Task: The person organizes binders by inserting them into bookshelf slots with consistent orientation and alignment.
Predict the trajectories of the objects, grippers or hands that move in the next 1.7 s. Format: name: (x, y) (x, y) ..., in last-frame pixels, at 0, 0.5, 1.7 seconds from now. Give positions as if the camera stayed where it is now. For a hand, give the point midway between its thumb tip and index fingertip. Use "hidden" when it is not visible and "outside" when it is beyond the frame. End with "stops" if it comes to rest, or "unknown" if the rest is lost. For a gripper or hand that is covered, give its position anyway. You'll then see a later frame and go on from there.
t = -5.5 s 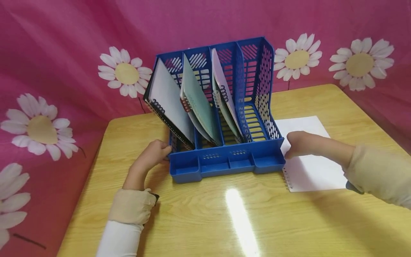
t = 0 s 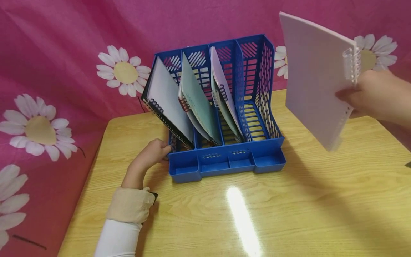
pale pink spiral notebook with clear binding: (316, 79) (294, 79) hidden
right hand: (332, 90) (307, 92) unknown

